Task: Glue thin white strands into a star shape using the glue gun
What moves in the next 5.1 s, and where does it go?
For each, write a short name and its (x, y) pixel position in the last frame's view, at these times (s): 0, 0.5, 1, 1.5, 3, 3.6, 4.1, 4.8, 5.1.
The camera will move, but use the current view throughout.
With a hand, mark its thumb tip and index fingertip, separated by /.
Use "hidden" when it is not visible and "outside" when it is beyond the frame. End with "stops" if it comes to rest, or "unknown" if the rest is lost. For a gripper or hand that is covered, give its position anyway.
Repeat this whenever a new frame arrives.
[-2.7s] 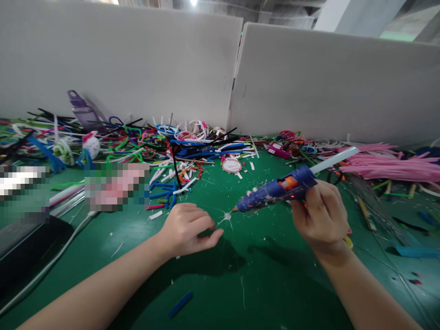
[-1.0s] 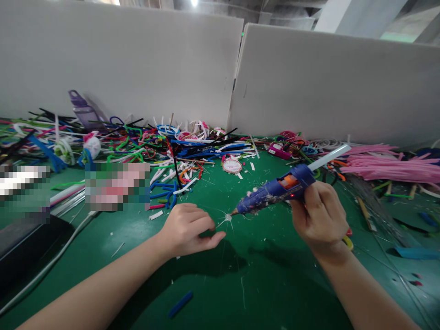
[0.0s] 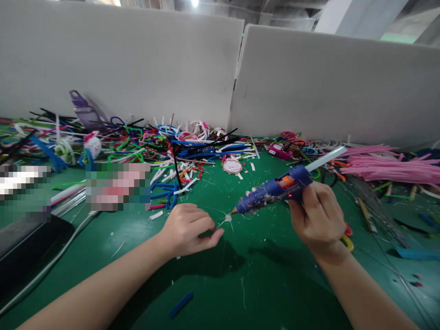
blue hot glue gun: (276, 190) (274, 189) (273, 190) (275, 190) (291, 172) (288, 170) stops
red and yellow scissors: (347, 236) (347, 236) (347, 236) (347, 236) (347, 236) (347, 236) (347, 236) (332, 226) (352, 243)
left hand: (220, 228)/(210, 233) (221, 227)/(210, 233) (221, 227)/(210, 233) (221, 226)/(210, 233) (213, 227)/(212, 230) (206, 214)/(207, 222) (206, 210)/(204, 220) stops
right hand: (289, 196)/(296, 178) (287, 196)/(294, 179) (287, 196)/(292, 180) (285, 196)/(297, 180) (291, 183)/(303, 170) (284, 174)/(296, 177) (294, 176)/(293, 179) (333, 236)/(334, 232) (334, 254)/(344, 240)

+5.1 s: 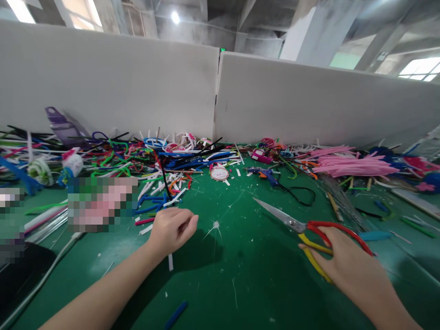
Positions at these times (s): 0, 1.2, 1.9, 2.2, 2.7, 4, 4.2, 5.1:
red and yellow scissors: (307, 231) (260, 209) (287, 195) (294, 193) (283, 197) (275, 204) stops
right hand: (307, 244)/(314, 231) (266, 212)/(271, 205) (287, 204)/(291, 194) (285, 199)/(294, 196) (283, 206)/(288, 196) (292, 200)/(295, 200) (287, 204)/(287, 204) (240, 220)/(234, 214)

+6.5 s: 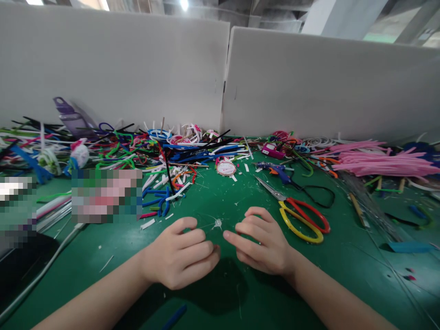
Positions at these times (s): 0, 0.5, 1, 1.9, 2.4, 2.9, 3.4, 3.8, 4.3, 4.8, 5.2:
left hand: (213, 252)/(217, 253) (214, 252)/(217, 253) (214, 254)/(216, 254) (212, 253)/(223, 251) (204, 274)/(212, 233) (178, 191)/(179, 188) (187, 189)/(185, 191) (194, 185)/(193, 187) (204, 184)/(206, 185) (187, 174)/(187, 173) (187, 175)/(187, 173)
right hand: (237, 244)/(225, 236) (235, 251)/(223, 239) (235, 250)/(222, 241) (245, 232)/(234, 222) (253, 225)/(251, 200) (259, 210)/(250, 195) (253, 206)/(244, 198) (251, 205)/(243, 198) (238, 196)/(231, 195) (202, 186)/(204, 188) (202, 186)/(200, 184)

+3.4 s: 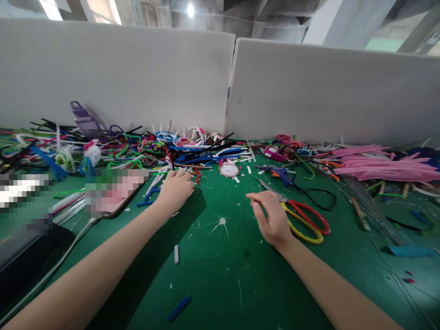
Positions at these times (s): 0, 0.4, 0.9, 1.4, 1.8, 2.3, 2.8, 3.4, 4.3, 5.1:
left hand: (193, 188)/(191, 190) (199, 185)/(198, 187) (209, 183)/(211, 184) (193, 174)/(193, 173) (193, 175)/(194, 173) (198, 176)/(198, 176) (211, 189)/(213, 188) (197, 173)/(198, 173) (212, 184)/(213, 185) (207, 182)/(209, 182)
right hand: (255, 204)/(247, 197) (253, 204)/(245, 197) (241, 195)/(234, 194) (207, 185)/(209, 188) (206, 186)/(204, 183) (215, 185)/(218, 186) (223, 187)/(223, 187) (235, 183)/(236, 178) (222, 187)/(219, 191) (235, 180)/(235, 185)

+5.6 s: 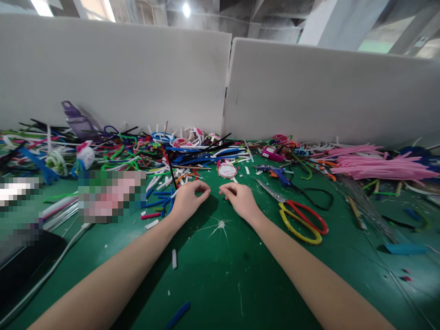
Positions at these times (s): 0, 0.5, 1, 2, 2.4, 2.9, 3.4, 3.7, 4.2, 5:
right hand: (223, 188)/(219, 191) (223, 189)/(223, 190) (217, 194)/(215, 196) (216, 196)/(214, 197) (216, 195)/(215, 197) (217, 195)/(215, 196) (217, 194)/(215, 196) (216, 195)/(215, 197) (217, 194)/(215, 196) (220, 193)/(217, 196)

